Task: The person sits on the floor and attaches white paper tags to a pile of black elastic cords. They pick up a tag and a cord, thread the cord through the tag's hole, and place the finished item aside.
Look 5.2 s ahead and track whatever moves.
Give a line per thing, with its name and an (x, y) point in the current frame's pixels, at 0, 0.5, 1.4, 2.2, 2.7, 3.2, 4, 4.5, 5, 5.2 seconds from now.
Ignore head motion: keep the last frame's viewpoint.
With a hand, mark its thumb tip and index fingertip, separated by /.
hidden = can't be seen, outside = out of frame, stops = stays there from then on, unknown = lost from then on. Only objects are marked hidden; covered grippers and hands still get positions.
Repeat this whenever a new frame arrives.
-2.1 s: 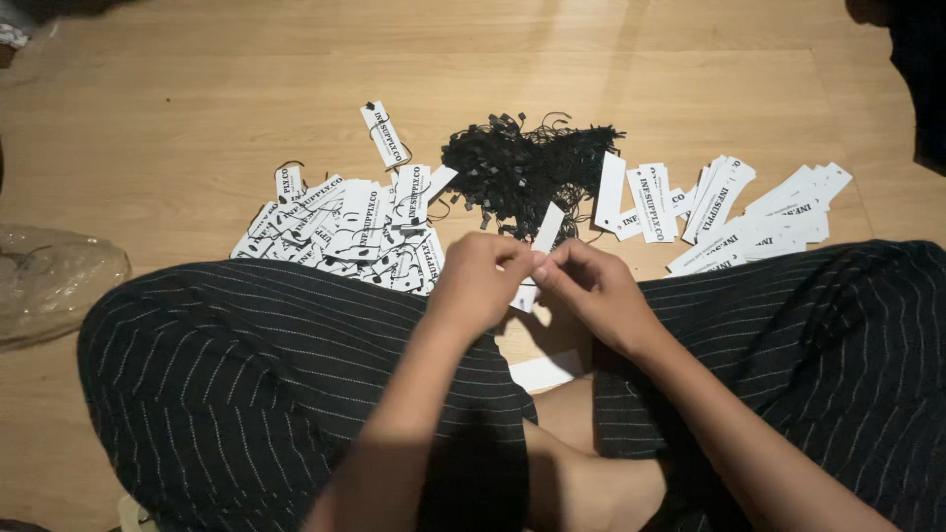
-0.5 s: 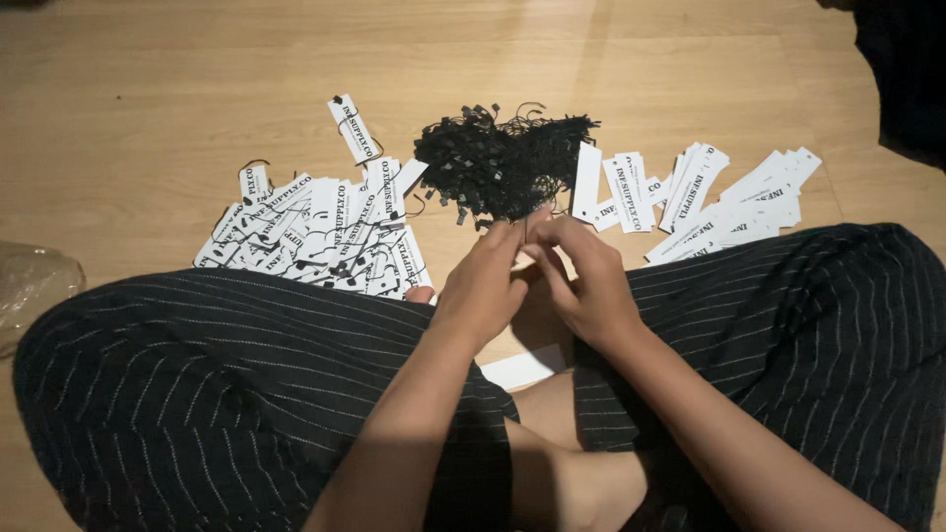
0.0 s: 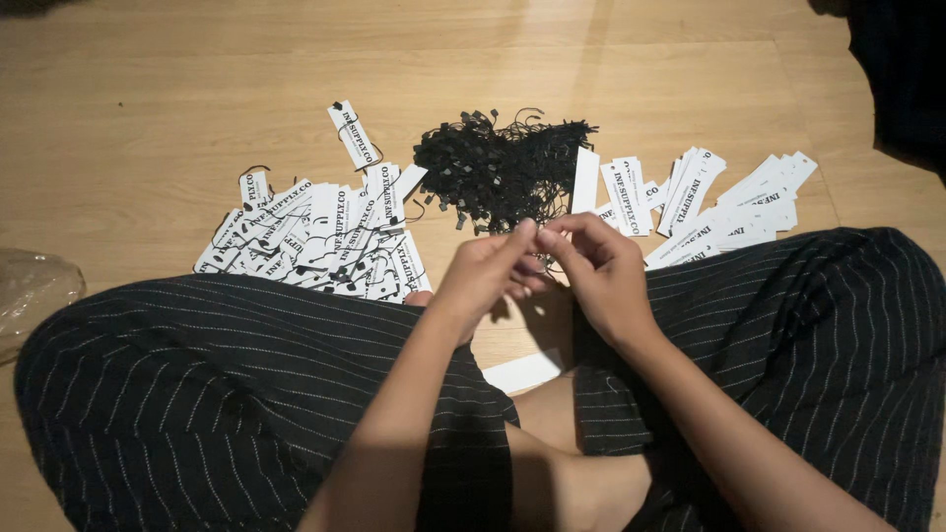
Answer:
white paper tag: (634, 195) (634, 195) (623, 198) (599, 211) (593, 208) (508, 265) (542, 277) (527, 276) (520, 274) (517, 286)
white paper tag: hidden hidden hidden (585, 226) (550, 271) (538, 291) stops
black elastic cord: (538, 245) (473, 220) (486, 210) (503, 232) (524, 240) (519, 242) (519, 245) (523, 239) (526, 240) (526, 247)
left hand: (531, 227)/(542, 256) (427, 177)/(448, 216) (477, 199)/(488, 194) (504, 225)/(508, 222) (527, 235)/(534, 234) (526, 238)/(531, 239) (522, 250)/(519, 255) (518, 246)/(516, 246) (518, 251)/(514, 252) (516, 258)/(513, 261)
right hand: (540, 233)/(540, 226) (566, 217)/(560, 226) (573, 243)/(607, 224) (639, 208)/(637, 193) (607, 209)/(602, 200) (530, 238)/(527, 215) (537, 244)/(551, 213) (531, 246)/(540, 213) (548, 234)/(539, 215) (533, 245)/(528, 225)

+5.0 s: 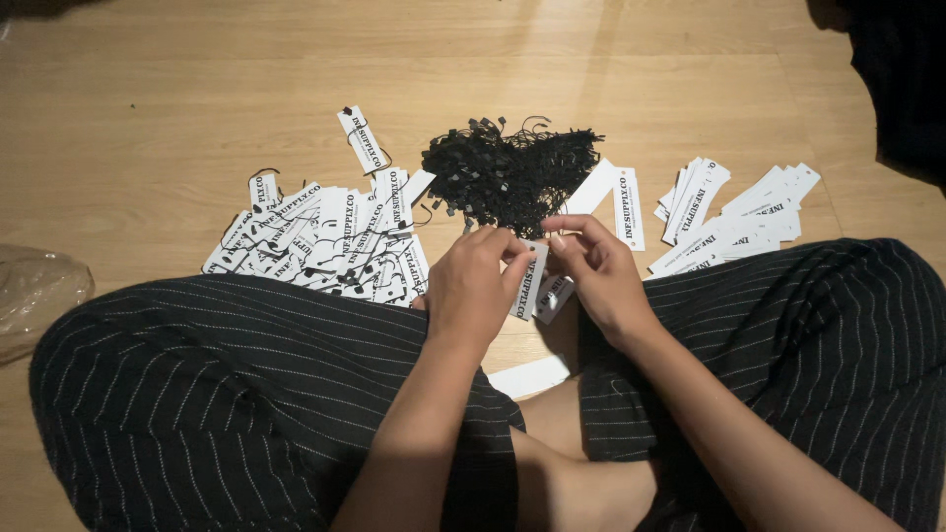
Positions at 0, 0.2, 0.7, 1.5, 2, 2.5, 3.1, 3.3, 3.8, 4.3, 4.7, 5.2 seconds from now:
white paper tag: (528, 279) (525, 291) (523, 311) (547, 229) (529, 251) (525, 292) (536, 292) (523, 280) (518, 249) (322, 92) hidden hidden
black elastic cord: (534, 245) (533, 252) (533, 271) (496, 209) (514, 251) (534, 241) (528, 251) (517, 261) (518, 244) (313, 119) hidden hidden
left hand: (526, 256)/(521, 257) (523, 263)/(520, 266) (524, 276)/(520, 280) (492, 210)/(496, 222) (496, 244)/(495, 239) (508, 252)/(504, 251) (515, 247)/(509, 247) (500, 240)/(494, 245) (523, 238)/(507, 234) (303, 97)/(291, 83) (295, 229)/(276, 223) (398, 192)/(396, 182)
right hand: (555, 240)/(547, 222) (540, 251)/(535, 231) (532, 274)/(536, 239) (624, 209)/(630, 176) (539, 262)/(536, 258) (550, 232)/(554, 229) (540, 250)/(541, 242) (534, 255)/(537, 248) (535, 270)/(519, 260) (524, 285)/(506, 247) (502, 322)/(481, 297) (499, 310)/(513, 300)

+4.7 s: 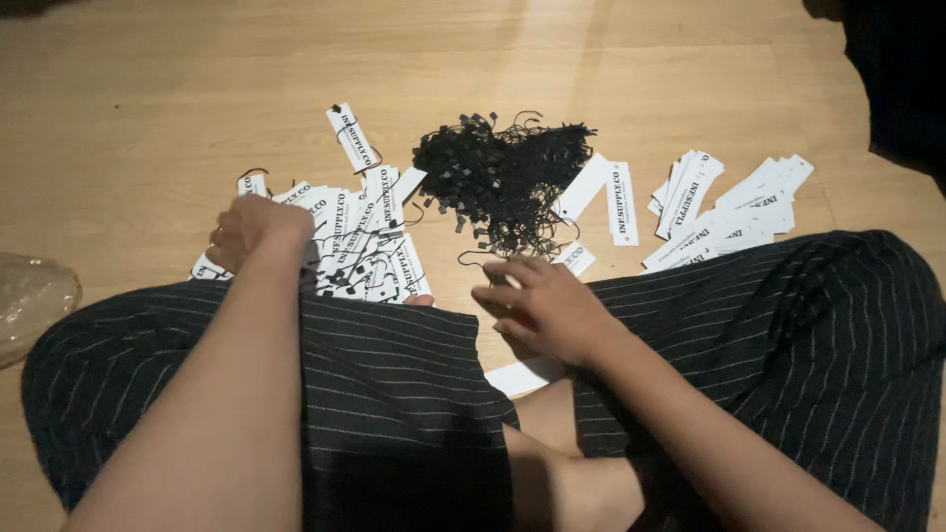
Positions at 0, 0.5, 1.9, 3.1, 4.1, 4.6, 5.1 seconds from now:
white paper tag: (622, 202) (622, 202) (601, 215) (555, 219) (538, 217) (543, 217) (547, 208)
black elastic cord: hidden hidden (495, 216) (526, 255) (509, 253) (513, 246) (517, 246)
left hand: (286, 228)/(267, 223) (390, 191)/(387, 180) (480, 205)/(484, 201) (525, 257)/(525, 252) (511, 255)/(507, 253) (513, 252)/(506, 230) (508, 253)/(509, 246)
right hand: (496, 320)/(475, 296) (493, 308)/(507, 298) (580, 265)/(580, 250) (531, 241)/(549, 241) (524, 253)/(531, 253) (516, 244)/(522, 245) (521, 244)/(527, 251)

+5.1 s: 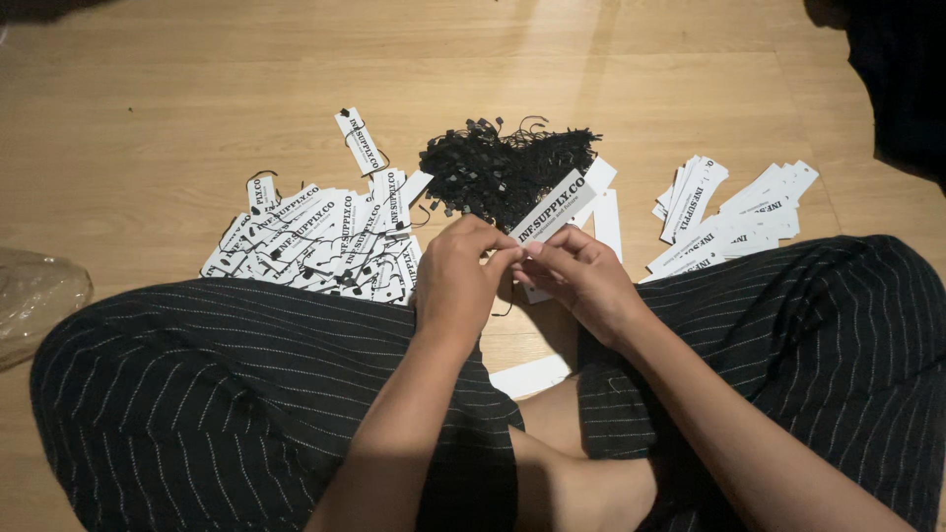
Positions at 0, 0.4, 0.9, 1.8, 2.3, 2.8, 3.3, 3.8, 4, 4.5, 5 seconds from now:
white paper tag: (551, 211) (553, 205) (538, 215) (529, 218) (552, 224) (465, 185) (483, 232) (521, 256) (507, 269) (503, 228) (482, 234)
black elastic cord: (522, 250) (523, 247) (518, 256) (515, 260) (530, 268) (483, 236) (511, 244) (548, 294) (523, 263) (526, 242) (506, 243)
left hand: (513, 256)/(514, 249) (513, 257)/(521, 250) (519, 265)/(505, 249) (509, 257)/(504, 265) (536, 264)/(518, 227) (464, 225)/(470, 214) (496, 246)/(469, 226) (541, 285)/(532, 283) (518, 287)/(510, 295) (530, 220)/(518, 229) (497, 232)/(481, 241)
right hand: (526, 247)/(531, 254) (528, 244)/(533, 247) (523, 253)/(529, 259) (526, 255)/(520, 252) (524, 269)/(522, 236) (638, 229)/(657, 203) (513, 270)/(507, 271) (545, 252)/(534, 247) (531, 272)/(529, 268) (531, 271)/(524, 266) (517, 266)/(512, 255)

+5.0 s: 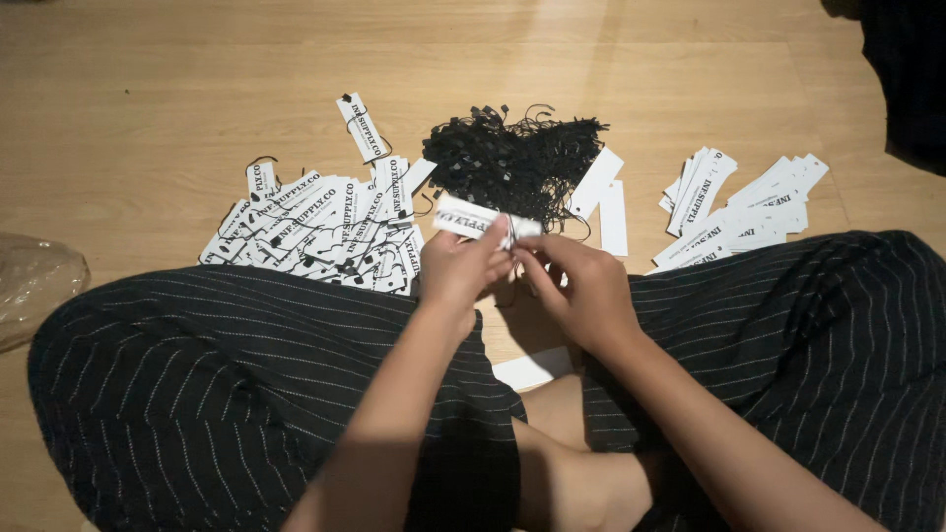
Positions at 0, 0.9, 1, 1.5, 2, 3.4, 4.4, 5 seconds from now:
white paper tag: (488, 223) (507, 266) (502, 245) (499, 238) (429, 177) hidden hidden hidden
black elastic cord: (511, 233) (525, 260) (523, 247) (526, 227) (450, 185) hidden hidden hidden
black elastic cord: hidden hidden hidden hidden hidden (534, 254) (531, 235) (528, 235)
left hand: (503, 221)/(486, 231) (517, 276)/(515, 263) (519, 256)/(511, 247) (525, 223)/(515, 232) (464, 182)/(438, 168) (540, 265)/(535, 296) (532, 221)/(547, 208) (521, 235)/(521, 271)
right hand: (523, 256)/(518, 246) (536, 261)/(539, 254) (531, 257)/(531, 251) (530, 248)/(522, 233) (596, 208)/(569, 211) (541, 241)/(541, 241) (513, 262)/(519, 257) (541, 228)/(536, 226)

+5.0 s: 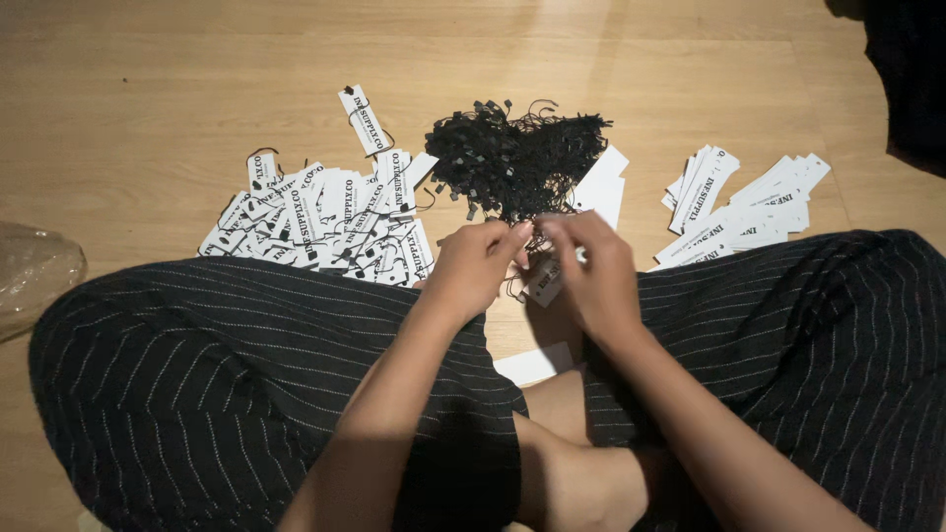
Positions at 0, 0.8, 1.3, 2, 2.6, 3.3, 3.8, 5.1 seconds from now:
white paper tag: (548, 282) (571, 255) (550, 281) (560, 277) (552, 277) (555, 293) (561, 301) (532, 269)
black elastic cord: (532, 231) (504, 201) (517, 227) (518, 241) (517, 248) (522, 253) (524, 260) (528, 235)
left hand: (525, 230)/(524, 266) (496, 195)/(508, 198) (512, 231)/(517, 236) (521, 251)/(517, 269) (519, 257)/(518, 270) (520, 259)/(514, 283) (522, 267)/(513, 286) (528, 233)/(509, 250)
right hand: (545, 223)/(539, 221) (567, 285)/(561, 261) (536, 289)/(559, 272) (527, 250)/(525, 227) (524, 254)/(520, 234) (526, 259)/(525, 250) (530, 265)/(524, 269) (530, 239)/(534, 242)

